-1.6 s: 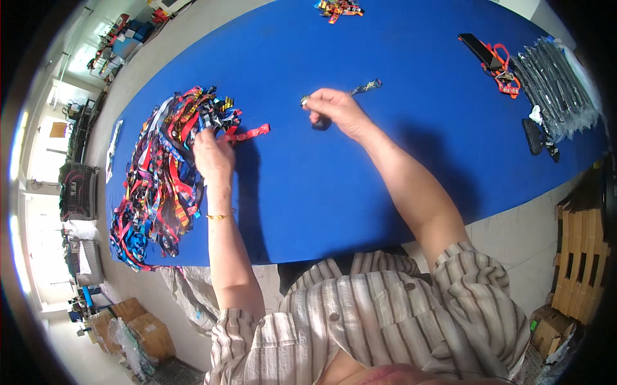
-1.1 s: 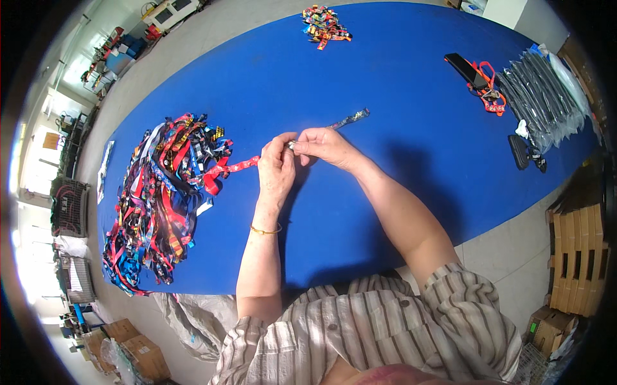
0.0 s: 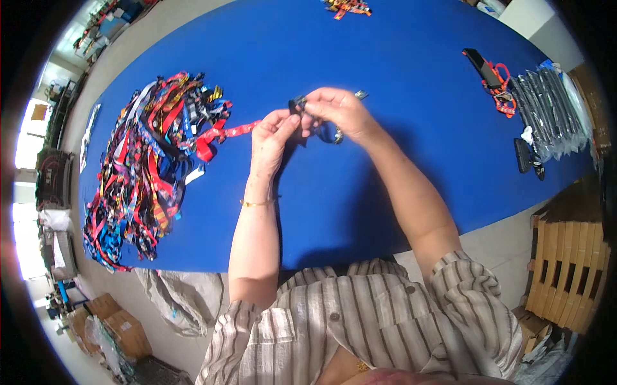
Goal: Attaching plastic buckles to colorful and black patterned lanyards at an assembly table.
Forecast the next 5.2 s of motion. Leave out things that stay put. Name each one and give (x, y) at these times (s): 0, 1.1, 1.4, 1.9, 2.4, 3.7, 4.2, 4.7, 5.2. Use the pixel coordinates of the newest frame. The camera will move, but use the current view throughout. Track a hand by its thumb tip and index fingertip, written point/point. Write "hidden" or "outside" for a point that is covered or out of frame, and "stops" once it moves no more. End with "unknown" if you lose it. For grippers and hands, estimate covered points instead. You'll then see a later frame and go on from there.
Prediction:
black patterned lanyard strap: (318, 123) (317, 121) (316, 122) (310, 124) (292, 121) (288, 117) (290, 116) (295, 117) (298, 116)
left hand: (296, 116)/(300, 113) (308, 123)/(309, 113) (308, 122)/(310, 113) (303, 115)/(305, 118) (272, 107)/(280, 109) (268, 110)/(278, 115) (272, 110)/(284, 115) (287, 113)/(301, 121) (291, 111)/(304, 119)
right hand: (311, 104)/(302, 107) (312, 97)/(314, 100) (309, 102)/(313, 101) (306, 106)/(303, 106) (303, 122)/(300, 121) (307, 101)/(302, 104) (306, 104)/(304, 106) (303, 104)/(303, 104) (304, 108)/(301, 110)

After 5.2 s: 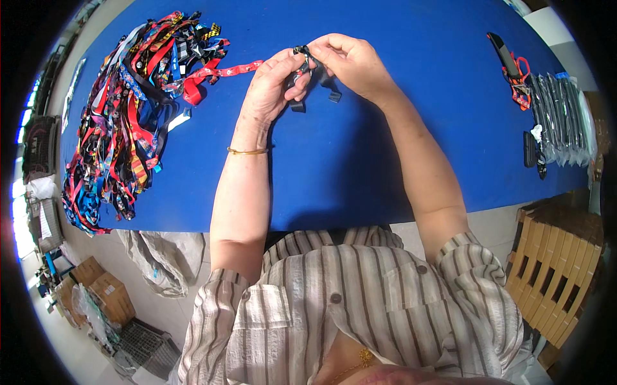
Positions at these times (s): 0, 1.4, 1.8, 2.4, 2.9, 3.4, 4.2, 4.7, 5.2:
left hand: (298, 53)/(311, 63) (276, 43)/(291, 45) (259, 43)/(276, 42) (282, 44)/(297, 46) (286, 45)/(302, 49) (278, 39)/(294, 37) (271, 47)/(277, 47) (287, 53)/(285, 52) (287, 56)/(286, 52)
right hand: (314, 50)/(309, 53) (332, 35)/(327, 32) (329, 39)/(322, 39) (321, 45)/(308, 50) (318, 45)/(306, 51) (325, 34)/(322, 25) (317, 44)/(312, 44) (315, 46)/(308, 46) (316, 48)/(314, 42)

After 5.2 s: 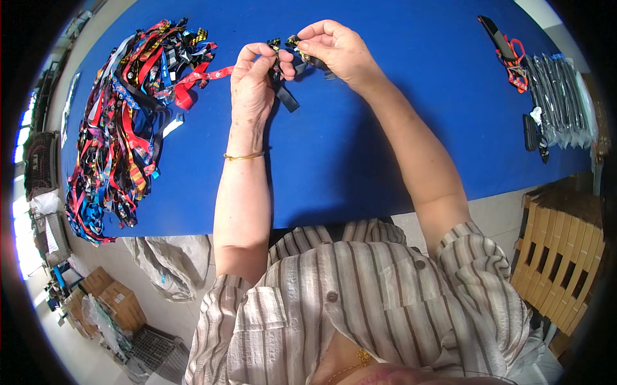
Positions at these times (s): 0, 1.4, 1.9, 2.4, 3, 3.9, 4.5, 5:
black patterned lanyard strap: (289, 58) (310, 70) (307, 63) (305, 62) (285, 66) (298, 60) (293, 57) (306, 63)
left hand: (273, 54)/(271, 50) (302, 62)/(305, 59) (300, 61)/(300, 60) (295, 62)/(297, 62) (279, 56)/(277, 58) (299, 67)/(286, 69) (290, 59)/(277, 65) (293, 64)/(289, 66)
right hand: (300, 43)/(299, 37) (299, 49)/(299, 59) (303, 41)/(302, 47) (304, 36)/(305, 37) (293, 60)/(297, 57) (309, 67)/(297, 52) (297, 65)/(293, 52) (297, 46)/(303, 61)

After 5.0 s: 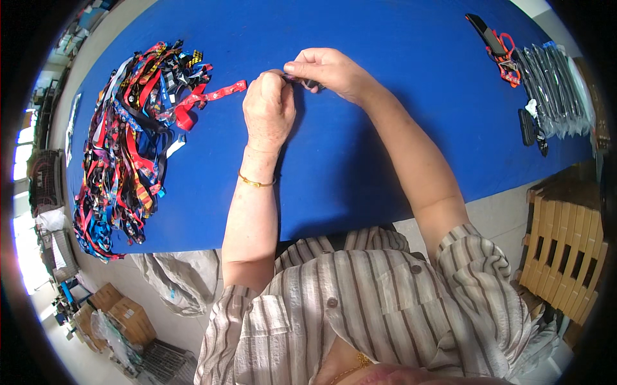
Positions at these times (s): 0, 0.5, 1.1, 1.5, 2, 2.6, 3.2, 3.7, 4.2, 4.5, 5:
black patterned lanyard strap: (297, 80) (295, 82) (290, 63) (289, 68) (285, 69) (284, 66) (284, 70) (289, 73) stops
left hand: (285, 81)/(281, 84) (282, 80)/(279, 83) (281, 78)/(276, 75) (277, 74)/(276, 61) (275, 73)/(272, 68) (262, 70)/(258, 66) (276, 73)/(268, 67) (284, 76)/(273, 69) stops
right hand: (287, 64)/(295, 77) (294, 71)/(293, 74) (299, 52)/(303, 53) (296, 55)/(300, 55) (294, 56)/(297, 55) (295, 53)/(295, 55) (294, 65)/(288, 64) (299, 61)/(296, 59) (296, 68)/(292, 68) (298, 64)/(295, 62) (291, 67)/(289, 67)

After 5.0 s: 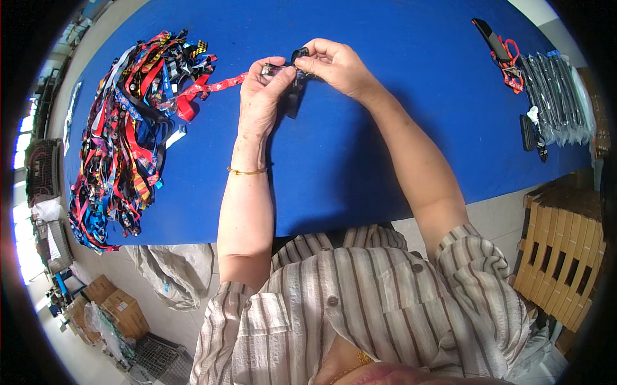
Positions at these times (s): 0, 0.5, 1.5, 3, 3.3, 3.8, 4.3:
left hand: (289, 71)/(283, 63) (280, 64)/(278, 69) (272, 65)/(266, 65) (272, 65)/(278, 59) (276, 71)/(280, 54) (286, 70)/(290, 60) (286, 71)/(289, 55)
right hand: (298, 62)/(295, 62) (301, 55)/(298, 56) (292, 63)/(289, 60) (306, 56)/(299, 53) (312, 57)/(303, 53) (315, 60)/(308, 55) (316, 52)/(309, 45)

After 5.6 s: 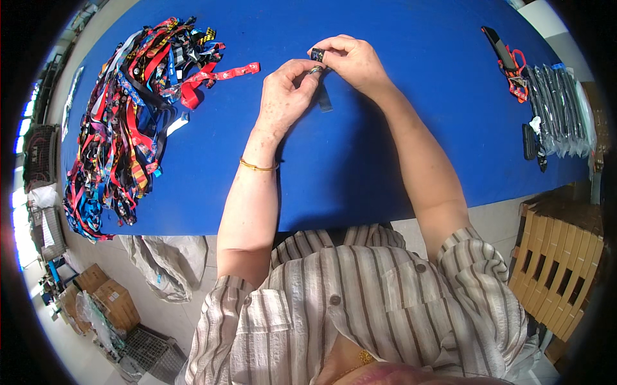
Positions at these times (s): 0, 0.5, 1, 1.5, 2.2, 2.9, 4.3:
black patterned lanyard strap: (317, 65) (316, 64) (321, 65) (321, 62) (309, 64) (313, 64) (298, 61)
left hand: (317, 73)/(319, 67) (313, 78)/(317, 69) (317, 79)/(321, 68) (317, 82)/(329, 69) (296, 62)/(300, 55) (301, 74)/(302, 64) (281, 52)/(297, 53)
right hand: (323, 55)/(314, 48) (325, 61)/(317, 58) (328, 60)/(321, 60) (331, 60)/(322, 58) (324, 49)/(310, 46) (325, 44)/(311, 43) (309, 51)/(309, 58)

